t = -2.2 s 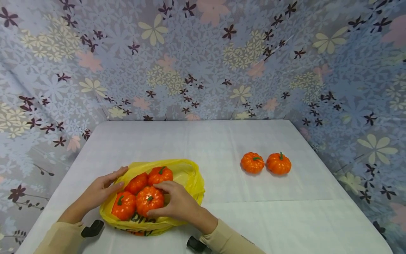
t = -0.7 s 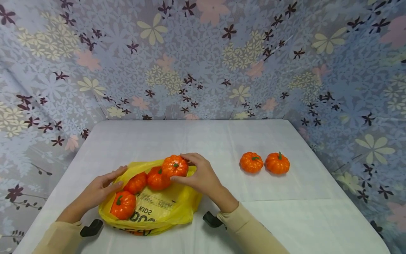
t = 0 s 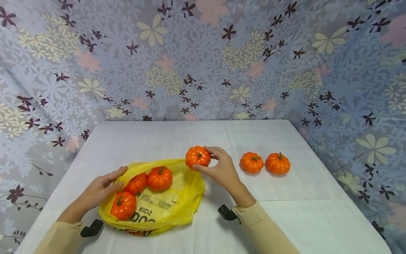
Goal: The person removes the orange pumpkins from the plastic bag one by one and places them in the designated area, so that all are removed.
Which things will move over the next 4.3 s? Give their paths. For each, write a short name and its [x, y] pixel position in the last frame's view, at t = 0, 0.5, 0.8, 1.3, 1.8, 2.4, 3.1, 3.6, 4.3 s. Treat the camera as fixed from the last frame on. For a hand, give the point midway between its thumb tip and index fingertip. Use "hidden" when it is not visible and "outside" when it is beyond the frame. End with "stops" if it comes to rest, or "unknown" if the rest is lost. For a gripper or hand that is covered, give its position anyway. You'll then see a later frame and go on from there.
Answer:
small orange pumpkin: [198, 158] [211, 155] [218, 154] [223, 157] [224, 160] stops
right hand: [203, 157] [217, 153] [223, 152] [229, 155] [229, 158] [228, 159] [229, 152] [220, 149] [202, 159]

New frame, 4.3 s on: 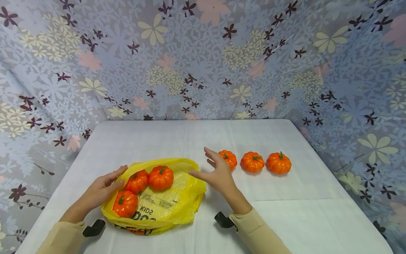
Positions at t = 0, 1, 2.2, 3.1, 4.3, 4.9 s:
small orange pumpkin: [161, 178] [161, 178] [162, 179] [162, 181] [187, 171] [208, 168]
right hand: [202, 159] [180, 174] [169, 178] [169, 180] [195, 171] [217, 168]

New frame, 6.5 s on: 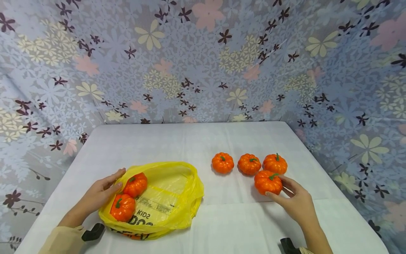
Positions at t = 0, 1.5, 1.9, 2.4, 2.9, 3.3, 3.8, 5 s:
small orange pumpkin: [268, 183] [286, 193] stops
right hand: [277, 182] [299, 187] [299, 174] [280, 164] [252, 166] [227, 170] [205, 174] [166, 183]

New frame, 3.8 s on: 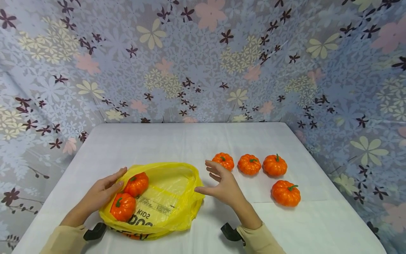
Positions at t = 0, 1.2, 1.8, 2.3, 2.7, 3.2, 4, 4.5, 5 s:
small orange pumpkin: [136, 185] [136, 185] [136, 185] [136, 185] [136, 185] [137, 181] [138, 181] [142, 181] [151, 174]
right hand: [205, 174] [167, 182] [155, 185] [153, 183] [149, 181] [145, 181] [145, 181] [149, 180] [160, 174]

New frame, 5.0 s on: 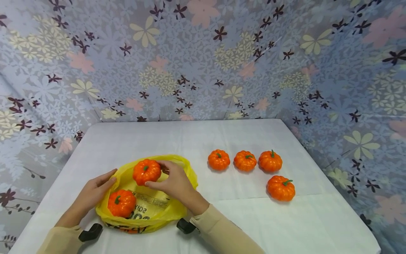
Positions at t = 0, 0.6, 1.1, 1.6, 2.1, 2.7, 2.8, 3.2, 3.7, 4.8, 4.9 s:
small orange pumpkin: [147, 172] [175, 161] [197, 159] [219, 163] [237, 173] [249, 181] stops
right hand: [155, 171] [184, 161] [206, 159] [227, 164] [245, 174] [256, 182] [256, 184] [256, 184] [256, 184] [215, 175] [208, 175]

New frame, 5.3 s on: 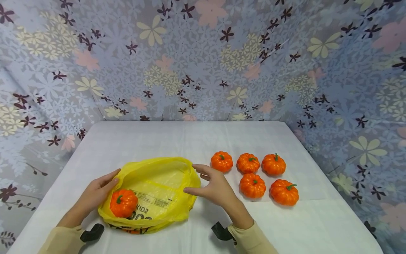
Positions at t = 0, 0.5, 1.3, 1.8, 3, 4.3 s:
small orange pumpkin: [124, 203] [124, 203] [124, 203] [124, 203] [126, 202] [182, 172]
right hand: [194, 176] [174, 178] [149, 189] [136, 195] [133, 196] [190, 169]

